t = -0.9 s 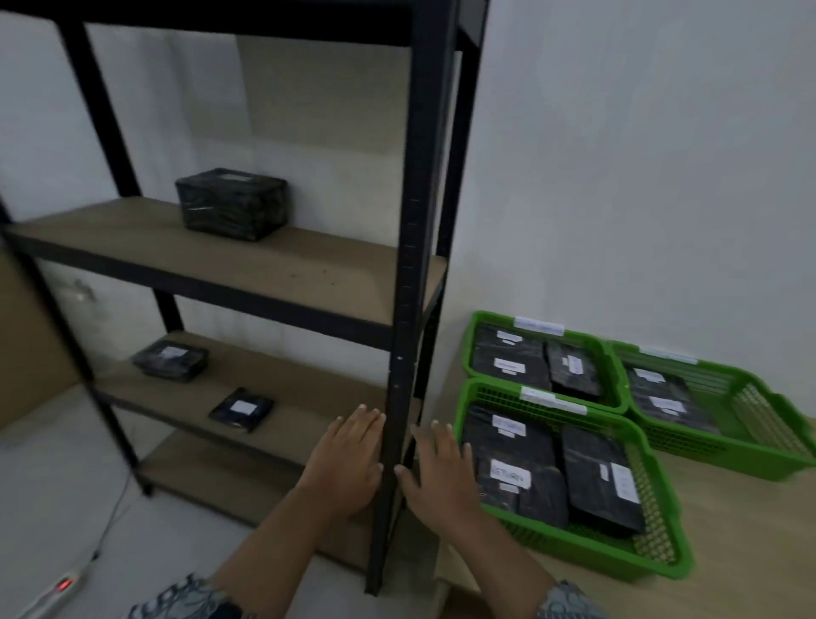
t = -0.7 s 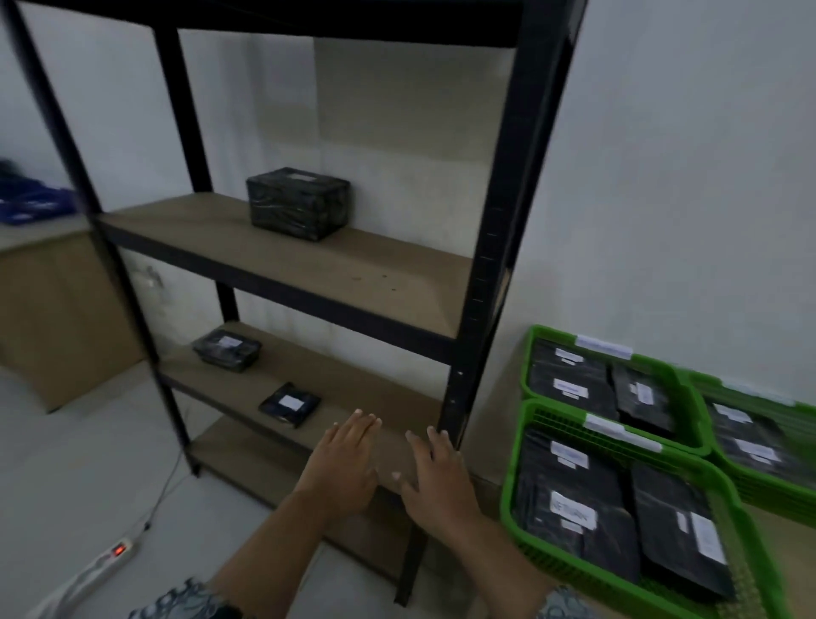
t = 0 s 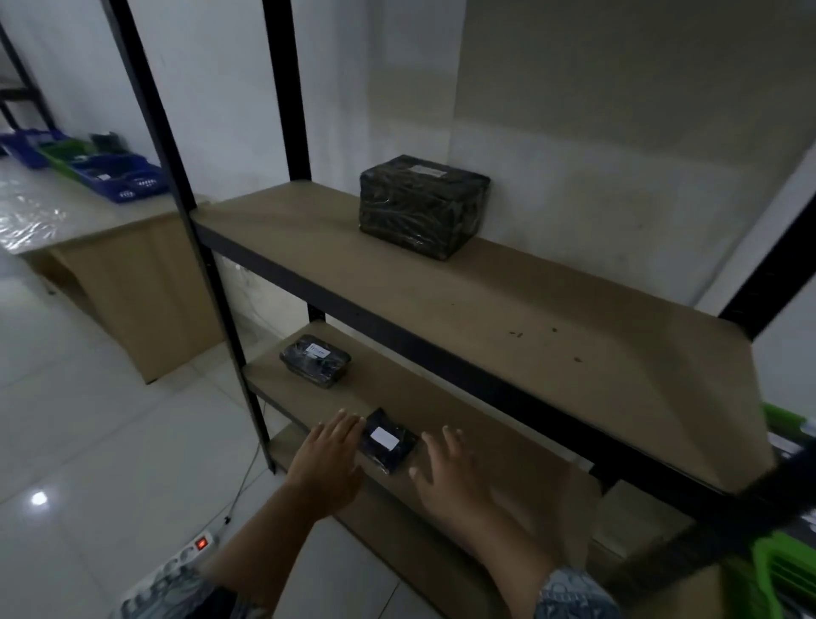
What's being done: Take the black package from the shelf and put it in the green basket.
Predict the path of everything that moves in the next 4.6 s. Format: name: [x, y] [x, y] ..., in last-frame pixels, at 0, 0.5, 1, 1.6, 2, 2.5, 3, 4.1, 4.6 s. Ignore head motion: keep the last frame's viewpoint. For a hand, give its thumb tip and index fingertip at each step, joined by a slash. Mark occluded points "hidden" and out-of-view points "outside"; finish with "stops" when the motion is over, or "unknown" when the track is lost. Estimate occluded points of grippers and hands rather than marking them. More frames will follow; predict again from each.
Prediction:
black plastic-wrapped package with RETURN label: [315, 360] [315, 360] [315, 360] [315, 357] [312, 355] [302, 359] [361, 423] outside outside
left hand: [364, 456]/[365, 404] [269, 395]/[280, 360] [264, 383]/[275, 359] [286, 387]/[292, 377] [283, 385]/[289, 374] [251, 369]/[265, 357] [289, 409]/[314, 394] outside outside
right hand: [414, 461]/[426, 424] [315, 410]/[337, 391] [307, 370]/[320, 355] [311, 361]/[335, 347] [308, 362]/[331, 348] [295, 368]/[323, 346] [355, 439]/[393, 416] outside outside

